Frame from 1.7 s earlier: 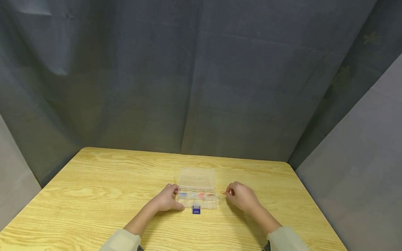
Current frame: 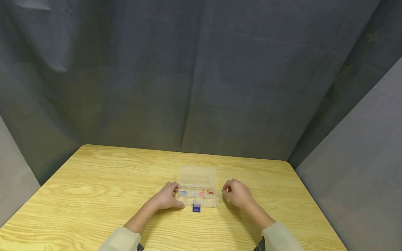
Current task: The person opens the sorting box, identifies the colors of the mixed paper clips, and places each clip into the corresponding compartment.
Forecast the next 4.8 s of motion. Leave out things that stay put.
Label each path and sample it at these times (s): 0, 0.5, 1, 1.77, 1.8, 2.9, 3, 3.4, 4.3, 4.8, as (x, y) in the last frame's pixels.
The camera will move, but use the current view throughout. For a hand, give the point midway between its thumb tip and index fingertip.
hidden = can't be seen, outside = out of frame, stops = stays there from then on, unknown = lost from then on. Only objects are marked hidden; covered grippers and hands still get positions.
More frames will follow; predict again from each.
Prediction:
yellow paper clip: hidden hidden (243, 208) (240, 208) (240, 208) (216, 200) (214, 200) (213, 201) stops
right hand: (228, 190) (242, 199) (249, 209) (246, 208) (246, 208) (225, 198) (224, 199) (222, 199) (237, 201) (248, 206)

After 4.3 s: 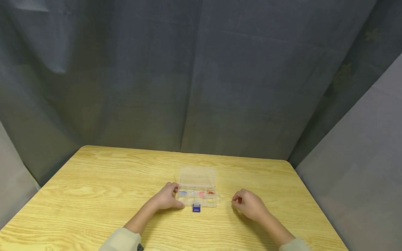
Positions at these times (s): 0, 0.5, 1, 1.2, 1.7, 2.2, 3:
yellow paper clip: hidden (240, 206) (240, 205) (238, 205) (236, 202) (222, 196) (212, 202)
right hand: (237, 201) (247, 205) (246, 205) (246, 205) (243, 200) (231, 195) (225, 193)

